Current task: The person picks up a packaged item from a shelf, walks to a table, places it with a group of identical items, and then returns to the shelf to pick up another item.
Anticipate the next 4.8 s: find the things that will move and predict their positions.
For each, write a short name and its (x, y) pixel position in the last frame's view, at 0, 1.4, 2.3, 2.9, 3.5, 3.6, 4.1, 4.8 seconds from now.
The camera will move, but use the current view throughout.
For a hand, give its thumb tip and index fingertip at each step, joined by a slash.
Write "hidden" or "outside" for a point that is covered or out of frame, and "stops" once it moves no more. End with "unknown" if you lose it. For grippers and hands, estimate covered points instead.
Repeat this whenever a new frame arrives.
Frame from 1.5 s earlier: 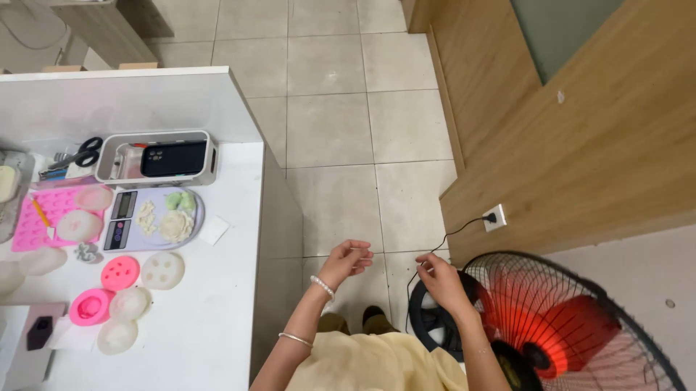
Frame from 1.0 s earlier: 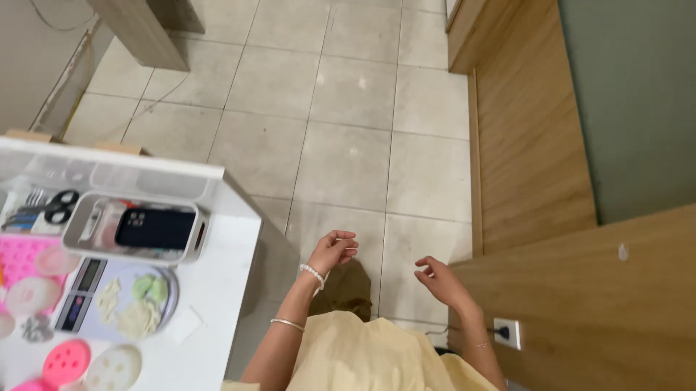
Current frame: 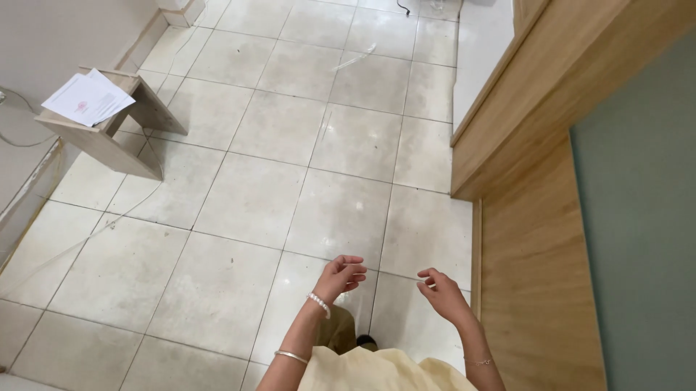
left hand: (358, 266)/(361, 261) outside outside outside outside outside outside outside
right hand: (419, 283)/(420, 276) outside outside outside outside outside outside outside

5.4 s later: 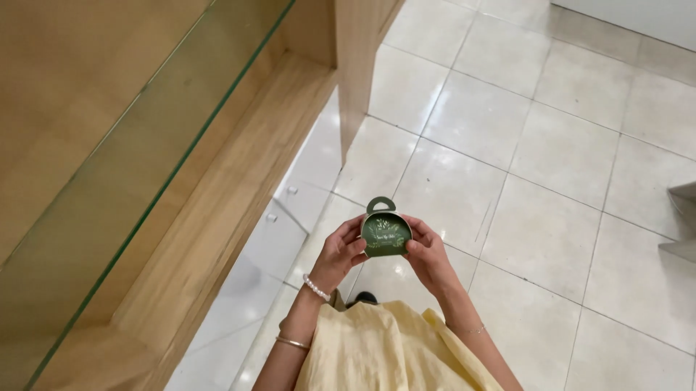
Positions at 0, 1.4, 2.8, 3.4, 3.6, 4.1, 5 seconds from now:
green and white gift box: (385, 232) outside outside outside outside outside outside
left hand: (364, 240)/(367, 217) outside outside outside outside outside outside
right hand: (410, 243)/(399, 217) outside outside outside outside outside outside

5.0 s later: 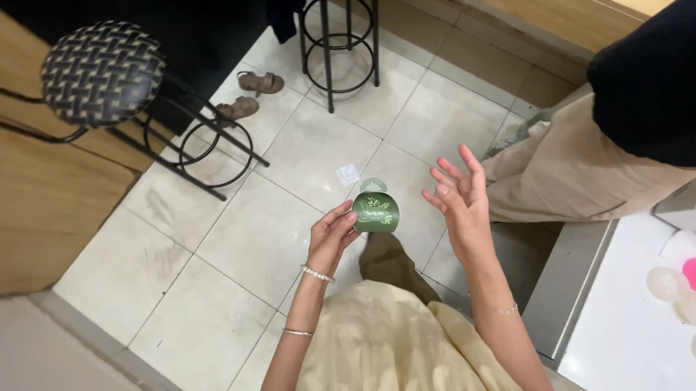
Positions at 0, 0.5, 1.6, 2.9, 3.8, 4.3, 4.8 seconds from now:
green and white gift box: (375, 211) (443, 47) outside outside outside hidden hidden
left hand: (352, 216)/(353, 202) (419, 57)/(418, 44) outside outside outside outside (378, 94)/(365, 98)
right hand: (443, 186)/(460, 149) (450, 69)/(448, 54) outside outside outside outside (357, 61)/(345, 63)

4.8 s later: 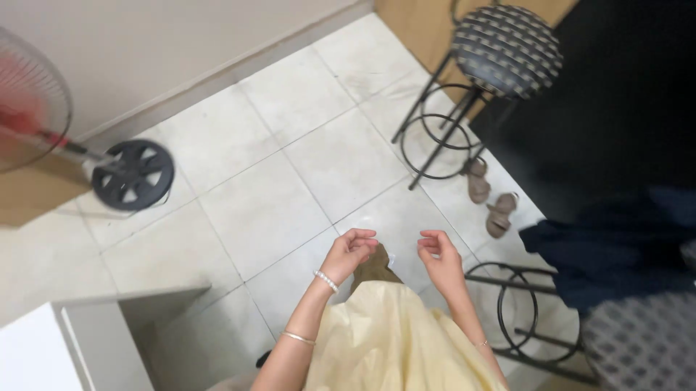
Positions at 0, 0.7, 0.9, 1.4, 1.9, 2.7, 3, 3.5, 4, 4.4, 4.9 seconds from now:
left hand: (368, 247)/(373, 235) (224, 203)/(220, 195) (173, 209)/(170, 203) outside outside outside outside outside outside outside outside
right hand: (419, 246)/(423, 233) (259, 146)/(251, 142) (200, 164)/(192, 162) (14, 187)/(7, 188) outside outside outside outside outside outside outside

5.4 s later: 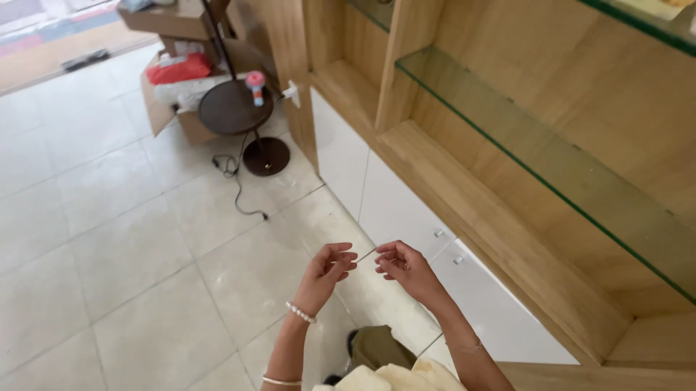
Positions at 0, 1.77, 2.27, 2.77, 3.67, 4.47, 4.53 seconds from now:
green and white gift box: hidden outside outside (536, 102) outside hidden hidden
right hand: (382, 259)/(380, 252) outside outside (555, 128)/(596, 127) outside unknown

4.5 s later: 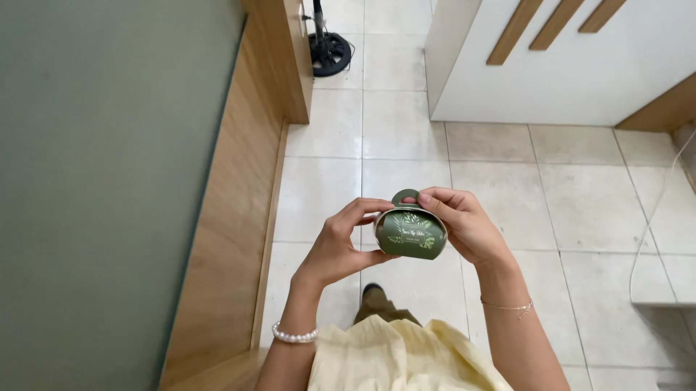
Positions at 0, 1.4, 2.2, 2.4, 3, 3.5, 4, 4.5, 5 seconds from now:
green and white gift box: (410, 230) outside outside outside outside outside outside outside outside
left hand: (398, 256)/(395, 208) outside outside outside outside outside outside outside outside
right hand: (426, 198)/(409, 203) outside outside outside outside outside outside outside outside

